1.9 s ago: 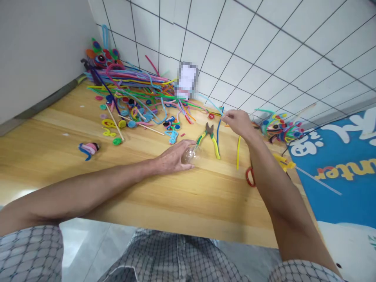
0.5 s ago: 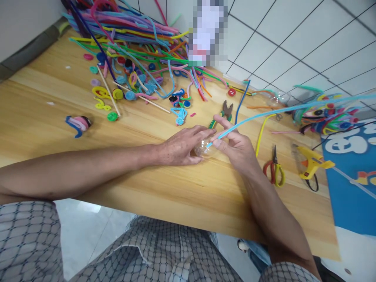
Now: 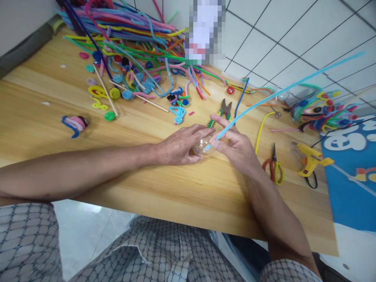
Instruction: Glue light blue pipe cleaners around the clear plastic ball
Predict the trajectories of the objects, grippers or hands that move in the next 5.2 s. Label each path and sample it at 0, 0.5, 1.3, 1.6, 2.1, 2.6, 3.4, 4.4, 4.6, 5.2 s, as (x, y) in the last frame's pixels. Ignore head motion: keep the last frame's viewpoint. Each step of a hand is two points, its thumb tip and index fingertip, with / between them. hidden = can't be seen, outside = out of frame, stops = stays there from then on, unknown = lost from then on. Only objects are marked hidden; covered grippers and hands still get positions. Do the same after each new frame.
light blue pipe cleaner: (275, 96) (283, 107) (261, 107) (288, 103) (287, 101) (272, 102) (291, 86) (261, 111) (270, 107) (247, 112)

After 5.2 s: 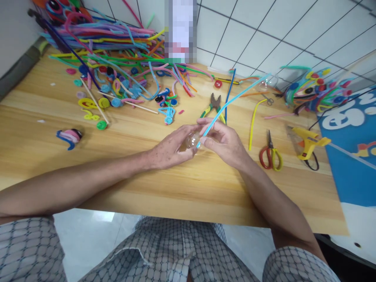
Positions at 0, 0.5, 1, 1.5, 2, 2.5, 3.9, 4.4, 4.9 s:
light blue pipe cleaner: (230, 103) (229, 102) (240, 94) (244, 95) (237, 98) (227, 100) (228, 102) (227, 99) (226, 91)
right hand: (197, 140)/(198, 136) (197, 138)/(200, 134) (199, 136)/(202, 131) (205, 144)/(209, 127) (200, 148)/(204, 131) (203, 146)/(205, 130) (200, 147)/(201, 132) (200, 146)/(200, 130) (202, 146)/(200, 126)

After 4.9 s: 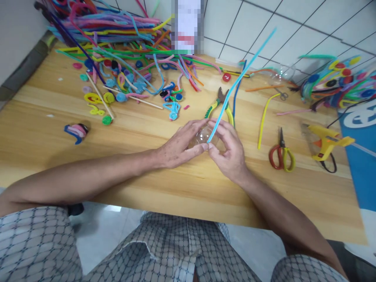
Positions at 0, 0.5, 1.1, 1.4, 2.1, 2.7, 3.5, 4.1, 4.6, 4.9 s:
light blue pipe cleaner: (236, 83) (233, 98) (235, 93) (240, 86) (236, 91) (227, 106) (233, 102) (239, 98) (220, 115) (222, 112)
right hand: (207, 143)/(206, 122) (211, 142)/(208, 122) (208, 142)/(206, 124) (207, 143)/(205, 124) (208, 143)/(207, 126) (211, 138)/(210, 125) (209, 138)/(212, 133) (209, 138)/(213, 135) (209, 137)/(215, 127) (209, 138)/(214, 124)

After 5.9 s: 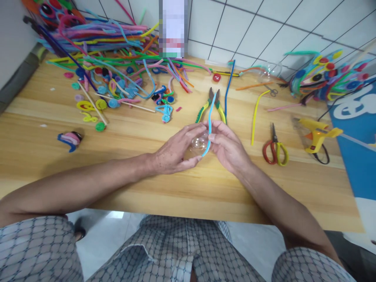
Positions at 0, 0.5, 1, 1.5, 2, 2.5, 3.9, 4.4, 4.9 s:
light blue pipe cleaner: (210, 119) (210, 121) (213, 116) (217, 109) (213, 118) (213, 122) (218, 119) (222, 116) (222, 116)
left hand: (199, 159)/(209, 129) (200, 159)/(210, 132) (204, 163)/(207, 123) (201, 156)/(207, 125) (201, 157)/(209, 128) (203, 161)/(208, 126) (203, 159)/(209, 125) (203, 159)/(208, 123) (203, 159)/(206, 123)
right hand: (205, 136)/(205, 126) (206, 138)/(202, 128) (205, 138)/(203, 122) (201, 139)/(204, 126) (203, 140)/(206, 129) (206, 139)/(208, 129) (203, 141)/(208, 127) (201, 144)/(205, 124) (199, 146)/(204, 126)

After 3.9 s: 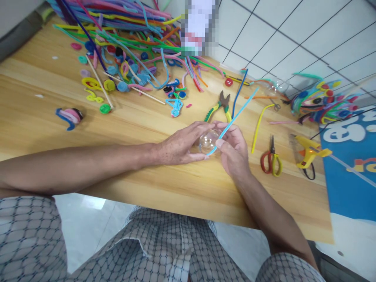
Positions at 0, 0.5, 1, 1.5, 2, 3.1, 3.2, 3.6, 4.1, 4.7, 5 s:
light blue pipe cleaner: (231, 122) (237, 119) (236, 120) (229, 121) (234, 114) (231, 115) (231, 115) (225, 124) (223, 133) (234, 130) (242, 110)
left hand: (208, 159)/(222, 126) (209, 159)/(222, 125) (208, 159)/(219, 123) (208, 161)/(222, 128) (209, 164)/(217, 121) (209, 160)/(220, 124) (209, 160)/(221, 124) (208, 160)/(221, 125) (206, 160)/(222, 128) (206, 159)/(224, 127) (209, 153)/(210, 125)
right hand: (214, 141)/(219, 128) (211, 144)/(216, 125) (209, 145)/(215, 127) (211, 143)/(219, 125) (207, 147)/(217, 124) (212, 144)/(218, 122) (212, 143)/(217, 122) (213, 141)/(217, 121) (221, 132)/(214, 126) (236, 124)/(214, 126) (227, 145)/(223, 122)

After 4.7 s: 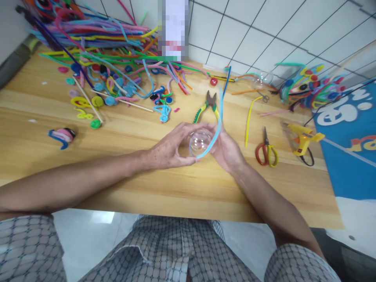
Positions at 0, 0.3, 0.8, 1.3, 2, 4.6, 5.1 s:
light blue pipe cleaner: (219, 128) (225, 107) (237, 106) (227, 114) (225, 116) (240, 111) (240, 112)
yellow hot glue gun: (305, 136) (305, 136) (305, 136) (305, 136) (305, 136) (275, 126) (248, 134)
left hand: (197, 159)/(209, 126) (200, 153)/(197, 126) (203, 158)/(204, 131) (196, 161)/(204, 129) (199, 157)/(206, 131) (200, 151)/(205, 128) (203, 151)/(207, 129)
right hand: (219, 122)/(201, 126) (212, 143)/(207, 122) (199, 138)/(201, 136) (202, 132)/(202, 132) (207, 127)/(205, 128) (253, 134)/(261, 134) (228, 140)/(234, 142)

